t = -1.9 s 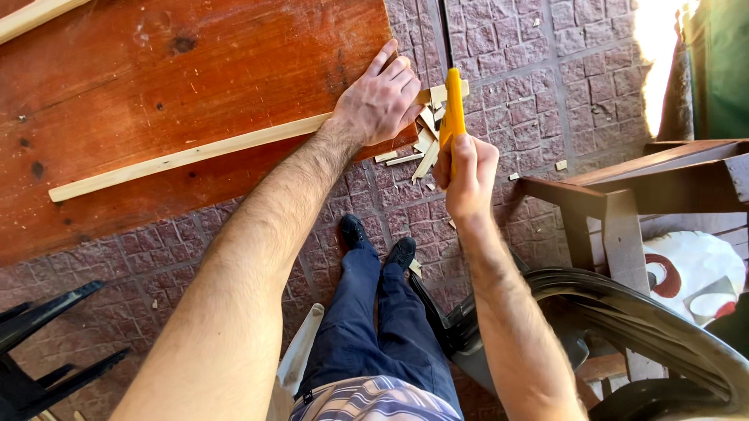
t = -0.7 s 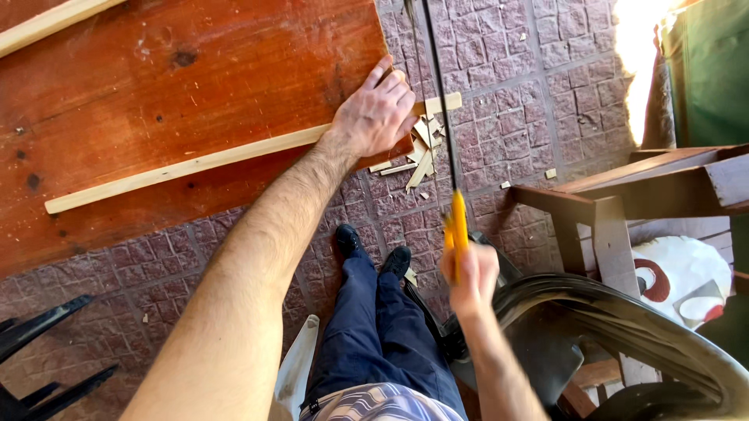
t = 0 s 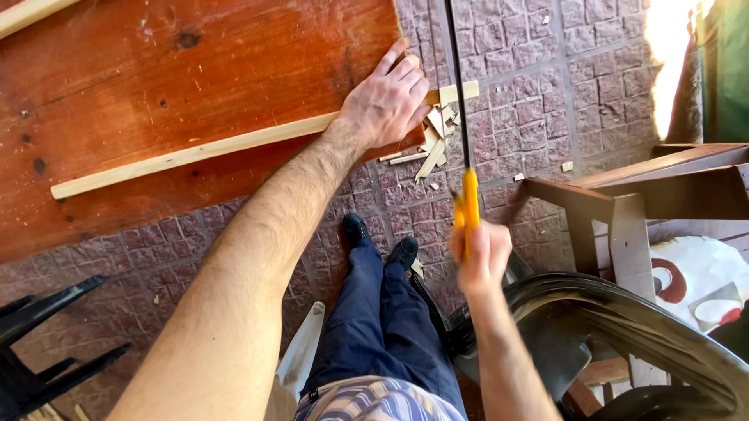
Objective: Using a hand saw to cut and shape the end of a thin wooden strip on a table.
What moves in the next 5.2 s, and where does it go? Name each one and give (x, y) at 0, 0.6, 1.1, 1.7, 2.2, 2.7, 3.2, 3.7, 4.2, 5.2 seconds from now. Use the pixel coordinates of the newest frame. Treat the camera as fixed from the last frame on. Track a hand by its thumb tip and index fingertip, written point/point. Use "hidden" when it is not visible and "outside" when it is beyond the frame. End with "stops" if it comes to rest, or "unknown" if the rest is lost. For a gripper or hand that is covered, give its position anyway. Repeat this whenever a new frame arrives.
hacksaw with yellow handle: (465, 134) (464, 80) (460, 85) (456, 54) (458, 53) stops
right hand: (482, 220)/(462, 254) (475, 182)/(457, 219) (471, 188)/(454, 224) (469, 170)/(448, 207) (471, 168)/(452, 205) (469, 166)/(449, 202) (476, 159)/(453, 196) (474, 163)/(451, 201) (469, 162)/(450, 204) (468, 158)/(448, 200)

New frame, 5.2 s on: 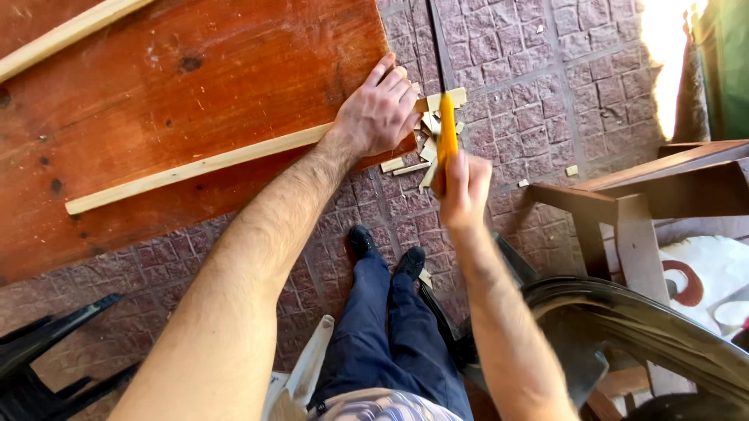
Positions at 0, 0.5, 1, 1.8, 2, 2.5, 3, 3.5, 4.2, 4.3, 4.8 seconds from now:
hacksaw with yellow handle: (440, 64) (442, 104) (446, 163) (563, 128) (552, 126) (477, 147) (461, 133) (450, 130) (462, 148) (440, 89) (441, 96)
thin wooden strip: (269, 147) (260, 154) (266, 160) (267, 164) (266, 170) (264, 179) stops
left hand: (422, 118)/(411, 94) (421, 122)/(410, 95) (420, 107)/(406, 101) (422, 111)/(408, 96) (417, 113)/(405, 98) (417, 128)/(410, 121) (416, 133)/(411, 121) (419, 133)/(413, 121) (421, 131)/(419, 120) stops
right hand: (455, 166)/(440, 209) (460, 199)/(443, 237) (472, 247)/(463, 281) (568, 271)/(536, 294) (560, 270)/(530, 295) (512, 256)/(495, 289) (492, 231)/(481, 267) (479, 221)/(471, 258) (490, 227)/(477, 269) (477, 188)/(467, 233) (477, 196)/(466, 238)

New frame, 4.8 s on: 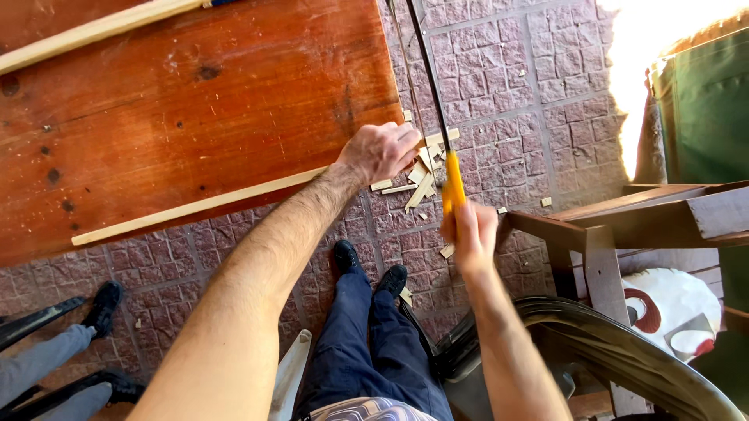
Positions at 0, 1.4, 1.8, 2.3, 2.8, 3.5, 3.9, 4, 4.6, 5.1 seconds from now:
hacksaw with yellow handle: (441, 120) (459, 197) (463, 223) (464, 218) (459, 212) (447, 159) (458, 216) (445, 161) (439, 121) (442, 119)
right hand: (468, 212)/(456, 251) (478, 269)/(469, 302) (484, 284)/(466, 320) (483, 280)/(465, 318) (472, 277)/(464, 312) (468, 237)/(453, 275) (473, 280)/(466, 313) (465, 238)/(456, 275) (462, 213)/(451, 250) (464, 207)/(451, 247)

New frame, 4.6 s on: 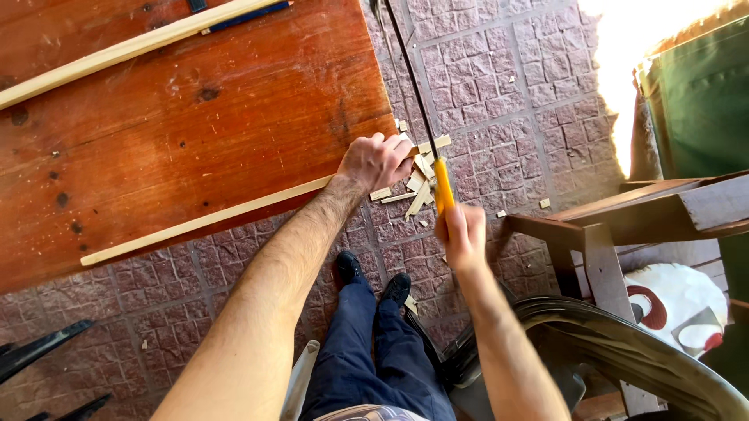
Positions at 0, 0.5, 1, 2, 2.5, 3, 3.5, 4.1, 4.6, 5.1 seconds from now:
hacksaw with yellow handle: (428, 130) (431, 128) (438, 159) (442, 170) (453, 186) (455, 209) (454, 207) (444, 183) (445, 181) (446, 177)
right hand: (455, 217)/(447, 254) (456, 211)/(447, 251) (457, 231)/(448, 269) (461, 238)/(449, 276) (478, 253)/(462, 291) (477, 267)/(467, 301) (472, 264)/(460, 301) (466, 250)/(453, 288) (467, 250)/(454, 285) (467, 243)/(456, 280)

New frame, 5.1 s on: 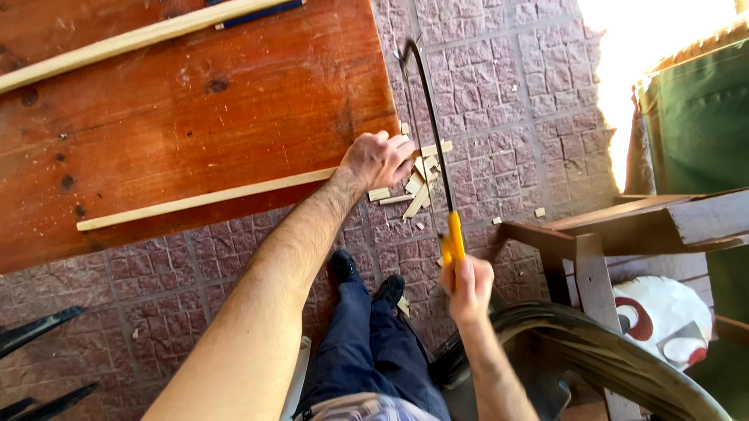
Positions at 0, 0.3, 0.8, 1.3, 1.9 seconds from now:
hacksaw with yellow handle: (446, 181) (439, 174) (432, 155) (434, 151) (451, 197)
right hand: (463, 247)/(450, 283) (454, 248)/(443, 284) (451, 237)/(441, 272) (453, 231)/(440, 268) (465, 267)/(451, 298)

